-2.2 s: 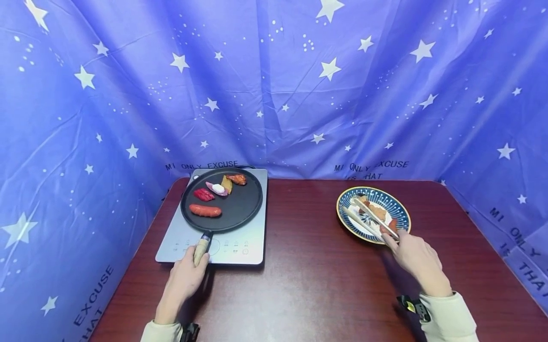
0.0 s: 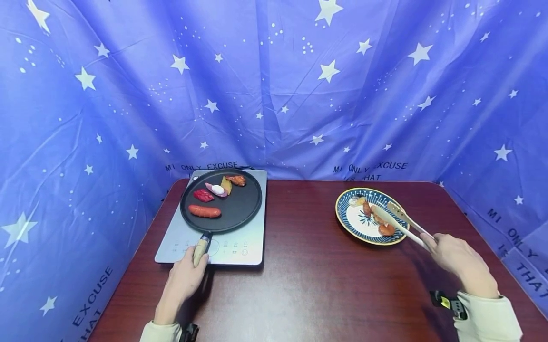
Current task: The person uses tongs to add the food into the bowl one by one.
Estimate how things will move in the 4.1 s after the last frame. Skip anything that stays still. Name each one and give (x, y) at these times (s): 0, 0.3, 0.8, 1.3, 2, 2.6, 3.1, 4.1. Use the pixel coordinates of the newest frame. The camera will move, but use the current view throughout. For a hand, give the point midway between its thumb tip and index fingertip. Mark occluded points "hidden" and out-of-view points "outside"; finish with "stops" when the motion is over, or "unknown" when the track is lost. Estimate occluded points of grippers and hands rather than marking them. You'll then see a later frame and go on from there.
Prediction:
cream kitchen tongs: (405, 226) (402, 230) (401, 229) (402, 230) (400, 232) (398, 227) (397, 224) (379, 211)
golden fried chicken piece: (381, 214) (380, 215) (377, 213) (377, 213) (375, 213) (373, 207) (371, 203) (352, 191)
right hand: (438, 241) (432, 242) (425, 245) (428, 250) (427, 250) (426, 247) (425, 246) (406, 235)

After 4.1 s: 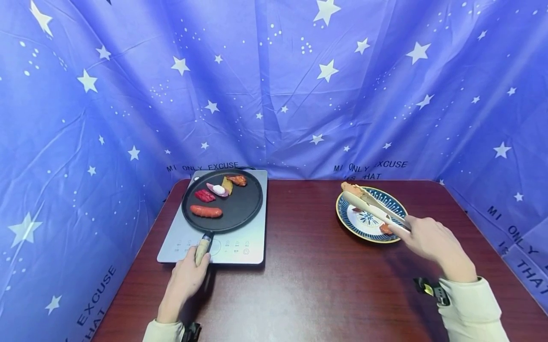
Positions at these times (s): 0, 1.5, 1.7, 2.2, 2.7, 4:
cream kitchen tongs: (379, 209) (317, 199) (307, 201) (287, 208) (273, 205) (264, 198)
golden fried chicken piece: (352, 189) (291, 185) (279, 187) (260, 196) (249, 193) (245, 189)
right hand: (406, 232) (345, 218) (334, 219) (313, 223) (297, 219) (285, 212)

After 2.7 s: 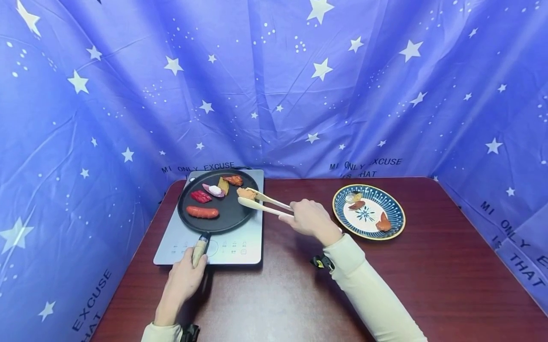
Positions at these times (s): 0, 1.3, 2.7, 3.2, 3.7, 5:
cream kitchen tongs: (270, 204) (260, 198) (254, 194) (256, 196) (252, 192) (359, 207)
golden fried chicken piece: (246, 193) (241, 189) (236, 185) (236, 190) (232, 194) (232, 194)
right hand: (294, 218) (281, 212) (274, 205) (275, 206) (275, 203) (381, 226)

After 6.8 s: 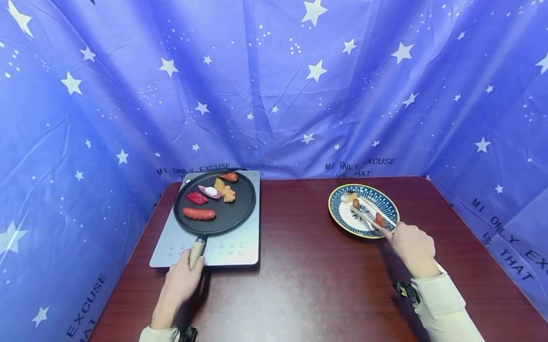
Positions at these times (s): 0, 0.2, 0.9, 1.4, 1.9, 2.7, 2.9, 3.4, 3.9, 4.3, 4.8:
cream kitchen tongs: (374, 216) (377, 216) (380, 214) (378, 216) (379, 213) (374, 208) (372, 206) (363, 199) (339, 193) (315, 190) (296, 192)
brown chicken wing: (356, 204) (363, 205) (363, 204) (358, 204) (356, 200) (349, 192) (345, 189) (336, 184) (313, 178) (290, 176) (269, 179)
right hand: (397, 235) (400, 234) (403, 230) (400, 233) (403, 233) (400, 230) (398, 228) (389, 221) (365, 213) (345, 210) (326, 212)

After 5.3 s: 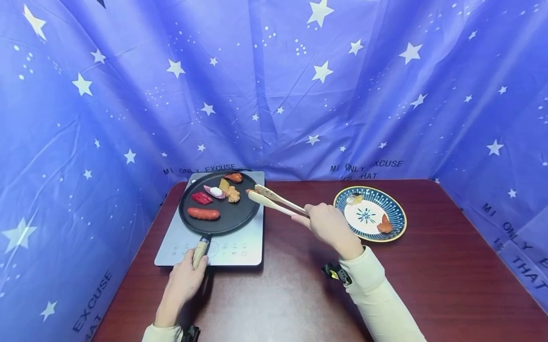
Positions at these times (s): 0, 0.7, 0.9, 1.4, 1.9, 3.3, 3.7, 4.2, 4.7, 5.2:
cream kitchen tongs: (282, 203) (267, 207) (266, 208) (267, 208) (267, 203) (259, 196) (257, 192) (285, 188) (333, 193) (360, 202)
brown chicken wing: (253, 193) (243, 197) (243, 199) (245, 200) (247, 195) (241, 188) stops
right hand: (309, 221) (291, 221) (290, 223) (289, 222) (289, 217) (279, 208) (279, 206) (308, 206) (356, 211) (382, 224)

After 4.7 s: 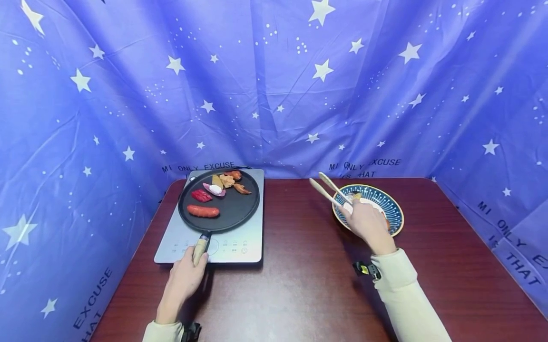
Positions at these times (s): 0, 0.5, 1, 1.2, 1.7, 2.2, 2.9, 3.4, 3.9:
cream kitchen tongs: (332, 191) (359, 200) (366, 207) (369, 208) (377, 212) (372, 208) (373, 210) (375, 211) (385, 213)
oyster with yellow topping: (355, 197) (355, 197) (355, 197) (357, 199) (362, 202) (360, 201) (361, 202) (364, 200) (372, 201)
right hand: (355, 209) (381, 221) (386, 227) (393, 229) (397, 232) (394, 230) (395, 230) (398, 230) (409, 233)

